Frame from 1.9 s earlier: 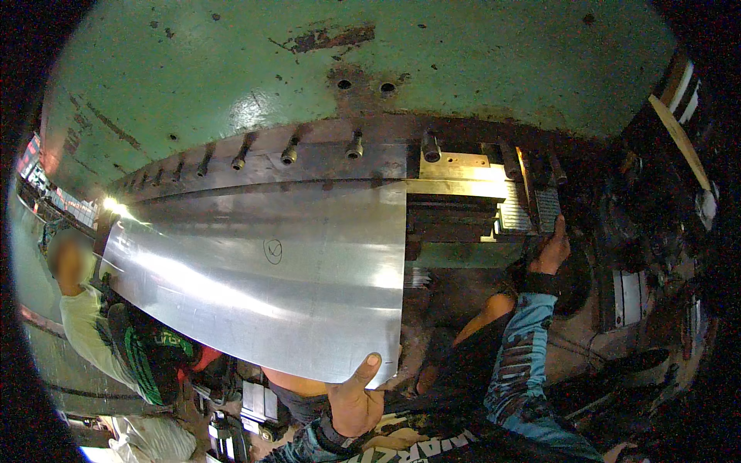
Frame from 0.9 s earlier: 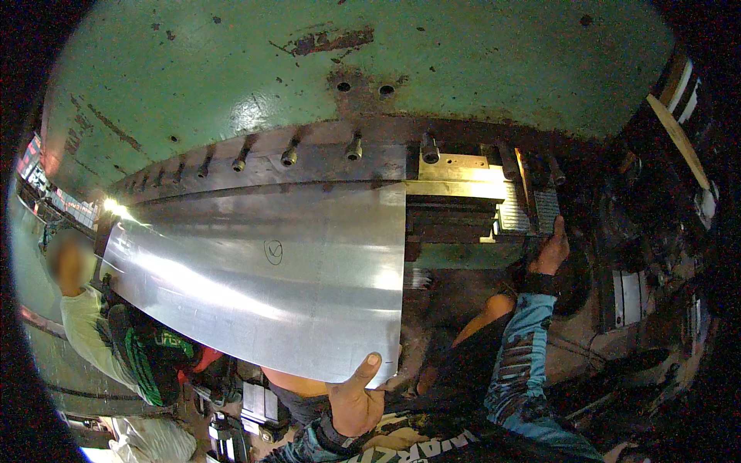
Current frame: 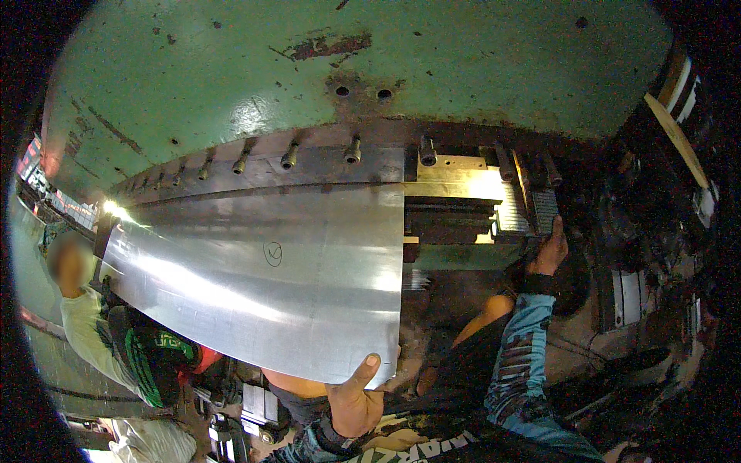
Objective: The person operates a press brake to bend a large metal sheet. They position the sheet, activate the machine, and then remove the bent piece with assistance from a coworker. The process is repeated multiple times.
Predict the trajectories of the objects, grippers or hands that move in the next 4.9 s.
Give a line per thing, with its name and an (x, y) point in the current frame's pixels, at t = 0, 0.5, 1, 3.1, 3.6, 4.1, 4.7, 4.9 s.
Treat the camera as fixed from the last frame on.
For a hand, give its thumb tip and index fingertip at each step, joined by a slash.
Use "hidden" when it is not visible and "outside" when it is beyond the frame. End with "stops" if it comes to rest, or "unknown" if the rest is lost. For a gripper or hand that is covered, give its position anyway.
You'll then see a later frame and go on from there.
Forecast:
large shiny metal sheet: (266, 271) (266, 272) (266, 272) (236, 281) (214, 282) (177, 285) (215, 220) (235, 227)
left hand: (373, 358)/(364, 336) (373, 358)/(361, 333) (372, 357)/(364, 334) (389, 361)/(383, 345) (362, 345)/(360, 334) (256, 337)/(245, 304) (199, 240)/(200, 223) (200, 247)/(199, 229)
right hand: (561, 216)/(548, 226) (559, 216)/(546, 222) (560, 216)/(546, 223) (550, 217)/(550, 209) (551, 215)/(550, 211) (536, 206)/(533, 195) (552, 213)/(543, 216) (553, 213)/(542, 215)

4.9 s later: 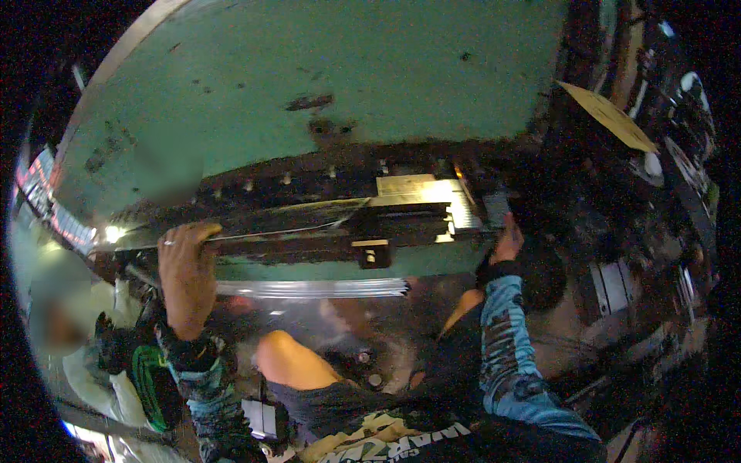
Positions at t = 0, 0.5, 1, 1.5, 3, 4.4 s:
large shiny metal sheet: (237, 234) (231, 229) (229, 249) (247, 263) (216, 274) (207, 264)
left hand: (211, 245)/(212, 230) (212, 242)/(213, 226) (230, 282)/(233, 264) (277, 321)/(280, 308) (292, 294)/(293, 278) (287, 291)/(283, 266)
right hand: (510, 214)/(502, 217) (472, 226)/(483, 218) (473, 223)/(494, 222) (475, 223)/(484, 220) (413, 268)/(409, 262) (491, 213)/(506, 211)

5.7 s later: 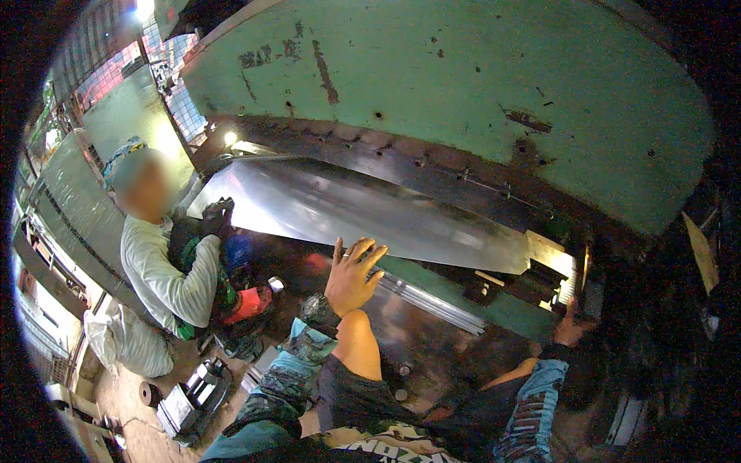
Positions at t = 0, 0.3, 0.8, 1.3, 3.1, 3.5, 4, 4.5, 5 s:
large shiny metal sheet: (353, 213) (348, 210) (266, 189) (266, 189) (401, 251) (404, 243) (392, 247) stops
left hand: (381, 275)/(384, 248) (380, 275)/(382, 247) (378, 275)/(379, 248) (313, 260)/(305, 228) (404, 357)/(419, 303) (393, 326)/(432, 308) (410, 344)/(449, 324) (427, 354)/(464, 329) (423, 356)/(461, 331)
right hand: (577, 301)/(593, 315) (575, 299)/(598, 314) (574, 298)/(597, 312) (570, 298)/(594, 316) (484, 277)/(479, 275) (500, 274)/(513, 266) (498, 264)/(513, 250) (513, 283)/(523, 272) (513, 279)/(528, 263)

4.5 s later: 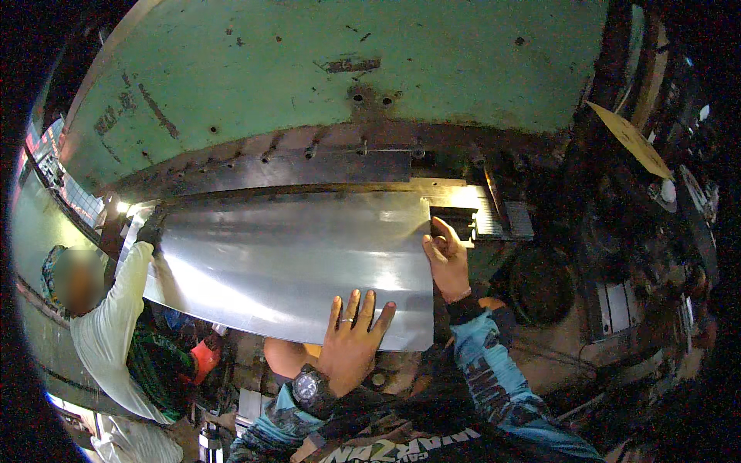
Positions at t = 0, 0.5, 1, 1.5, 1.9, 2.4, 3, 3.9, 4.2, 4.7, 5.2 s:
large shiny metal sheet: (289, 260) (286, 259) (284, 263) (278, 262) (278, 260) (277, 255) (273, 263) (271, 255) (267, 255) (273, 259) (275, 260)
left hand: (368, 340)/(390, 304) (365, 344)/(388, 307) (362, 344)/(386, 308) (358, 347)/(385, 308) (358, 352)/(383, 306) (359, 349)/(381, 297) (347, 335)/(375, 297) (331, 340)/(366, 298) (326, 336)/(362, 297) (327, 347)/(362, 299) (329, 350)/(363, 300)
right hand: (423, 237)/(430, 222) (422, 234)/(431, 212) (416, 219)/(430, 198) (417, 222)/(429, 204) (413, 226)/(416, 219) (404, 220)/(401, 222) (406, 223)/(404, 214) (542, 254)/(541, 249) (539, 234)/(544, 230) (531, 225)/(525, 227) (533, 227)/(526, 227)

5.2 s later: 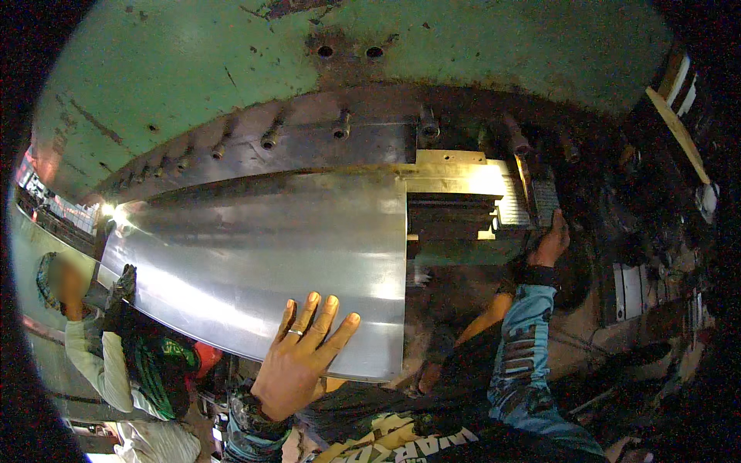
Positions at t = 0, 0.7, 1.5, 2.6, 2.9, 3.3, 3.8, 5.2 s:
smartphone with lit flashlight: (527, 188) (527, 188) (527, 188) (527, 188) (527, 188) (527, 188) (527, 188) (457, 184)
left hand: (319, 372)/(356, 317) (320, 367)/(356, 315) (320, 367)/(355, 315) (324, 367)/(356, 315) (323, 368)/(356, 315) (328, 368)/(355, 315) (319, 363)/(355, 315) (346, 381)/(355, 318)
right hand: (559, 210)/(550, 208) (557, 211)/(548, 211) (555, 211)/(547, 208) (555, 211)/(548, 208) (556, 210)/(549, 208) (557, 209)/(547, 213) (556, 205)/(570, 206) (427, 209)/(485, 165)

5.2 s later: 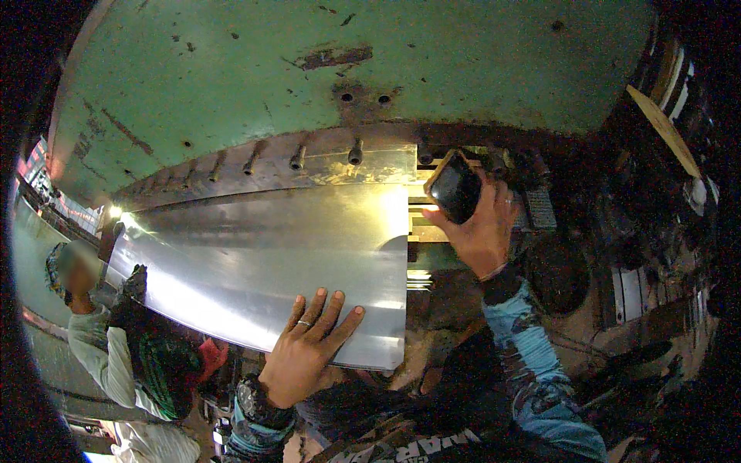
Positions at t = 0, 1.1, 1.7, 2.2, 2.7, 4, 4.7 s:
smartphone with lit flashlight: (454, 188) (447, 205) (447, 195) stops
right hand: (427, 212)/(480, 170) (406, 202)/(470, 189) (408, 189)/(474, 174) (415, 203)/(480, 182) (519, 221)/(550, 234) (552, 217)/(546, 220) (420, 211)/(481, 195)

